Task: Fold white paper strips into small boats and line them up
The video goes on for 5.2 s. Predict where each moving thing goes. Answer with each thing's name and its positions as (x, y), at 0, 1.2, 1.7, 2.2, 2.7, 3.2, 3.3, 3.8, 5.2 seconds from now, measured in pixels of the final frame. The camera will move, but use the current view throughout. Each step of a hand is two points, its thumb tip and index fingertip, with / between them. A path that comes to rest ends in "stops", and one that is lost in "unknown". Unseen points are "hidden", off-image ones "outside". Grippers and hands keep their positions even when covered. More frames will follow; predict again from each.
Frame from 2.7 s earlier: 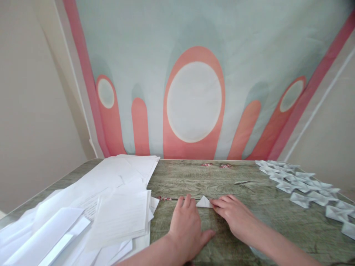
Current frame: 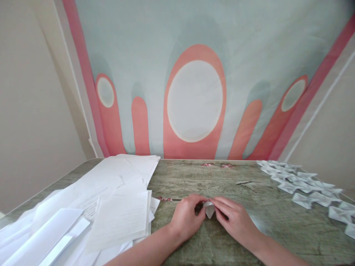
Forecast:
left hand: (204, 209)/(210, 203) (206, 226)/(207, 212) (206, 227)/(208, 214) (209, 215)/(207, 216) (205, 212)/(208, 212) (203, 208)/(204, 210) (203, 207)/(203, 210) (202, 206)/(200, 206) (203, 211)/(202, 211)
right hand: (219, 209)/(208, 203) (221, 218)/(207, 213) (217, 218)/(203, 210) (214, 214)/(210, 213) (215, 211)/(212, 215) (213, 206)/(214, 213) (213, 205)/(215, 213) (212, 205)/(216, 211) (212, 210)/(206, 208)

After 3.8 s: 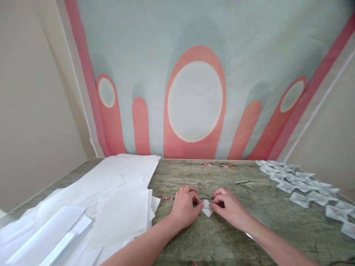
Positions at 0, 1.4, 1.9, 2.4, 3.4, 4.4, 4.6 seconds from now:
left hand: (202, 206)/(200, 205) (203, 210)/(202, 210) (203, 217)/(202, 211) (203, 217)/(202, 211) (205, 221)/(205, 210) (203, 221)/(205, 206) (202, 221)/(203, 207)
right hand: (212, 204)/(215, 210) (212, 209)/(206, 207) (209, 210)/(209, 212) stops

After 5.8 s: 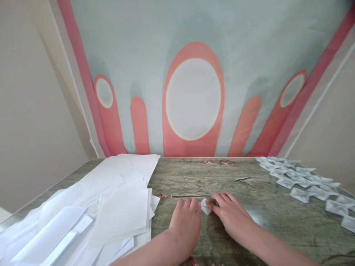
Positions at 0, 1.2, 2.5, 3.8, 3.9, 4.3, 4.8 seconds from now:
left hand: (198, 224)/(200, 206) (203, 208)/(206, 205) (205, 201)/(205, 203) (204, 211)/(204, 212) (203, 210)/(204, 211) (202, 205)/(202, 207) (201, 203)/(199, 204)
right hand: (214, 211)/(208, 206) (215, 206)/(206, 201) (208, 209)/(212, 212) (214, 208)/(213, 213) (214, 208)/(213, 213) (212, 202)/(214, 209) (212, 202)/(211, 205)

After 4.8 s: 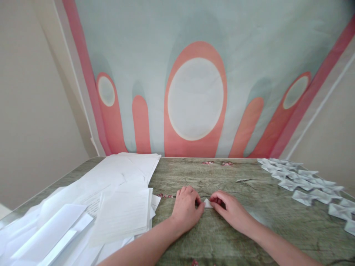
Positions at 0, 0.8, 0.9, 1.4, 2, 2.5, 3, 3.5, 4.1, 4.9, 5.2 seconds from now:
small folded white paper: (207, 204) (208, 204) (208, 204) (210, 203) (208, 202) (209, 204) (209, 204) (212, 222) (208, 222) (209, 221) (208, 219)
left hand: (202, 204)/(200, 205) (204, 204)/(206, 202) (205, 205)/(208, 206) (207, 219)/(209, 209) (207, 221)/(208, 209) (206, 226)/(210, 207) (203, 224)/(209, 207) (207, 237)/(217, 231) (204, 230)/(206, 218) (208, 223)/(209, 222) (205, 218)/(206, 220)
right hand: (213, 203)/(212, 205) (213, 203)/(207, 202) (212, 203)/(207, 203) (214, 204)/(208, 204) (220, 212)/(212, 210) (220, 210)/(214, 210) (219, 211)/(215, 215) (213, 223)/(213, 221) (212, 227)/(213, 225) (213, 225)/(212, 216) (213, 224)/(211, 220)

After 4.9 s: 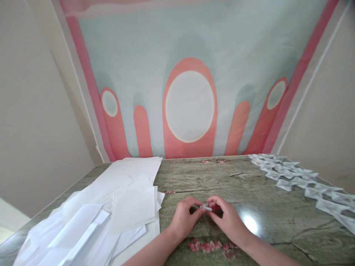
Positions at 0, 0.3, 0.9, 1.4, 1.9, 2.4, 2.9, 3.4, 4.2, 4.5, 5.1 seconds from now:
left hand: (205, 209)/(206, 208) (202, 205)/(203, 207) (204, 211)/(204, 214) (204, 210)/(203, 215) (205, 210)/(203, 214) (202, 207)/(201, 212) (202, 205)/(201, 211) (204, 209)/(203, 215) stops
right hand: (209, 211)/(208, 204) (209, 208)/(207, 206) (209, 210)/(208, 215) (209, 208)/(211, 214) (209, 208)/(211, 216) (208, 207)/(210, 214) (210, 205)/(214, 213) (209, 207)/(211, 215) stops

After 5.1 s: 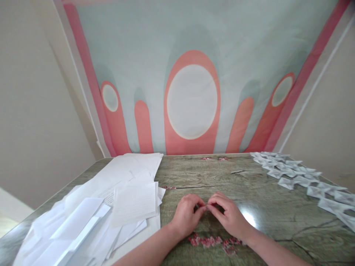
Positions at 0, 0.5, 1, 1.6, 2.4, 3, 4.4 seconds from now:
small folded white paper: (206, 208) (206, 201) (207, 200) (205, 196) (204, 196) (205, 202) (205, 202)
left hand: (205, 208)/(205, 210) (201, 204)/(202, 207) (203, 203)/(203, 206) (201, 199)/(201, 201) (200, 198)/(202, 197) (203, 202)/(203, 202) (202, 198)/(205, 201)
right hand: (209, 206)/(210, 211) (209, 202)/(209, 205) (209, 201)/(214, 209) (212, 198)/(214, 206) (212, 199)/(208, 203) (212, 202)/(208, 202) (212, 201)/(211, 206)

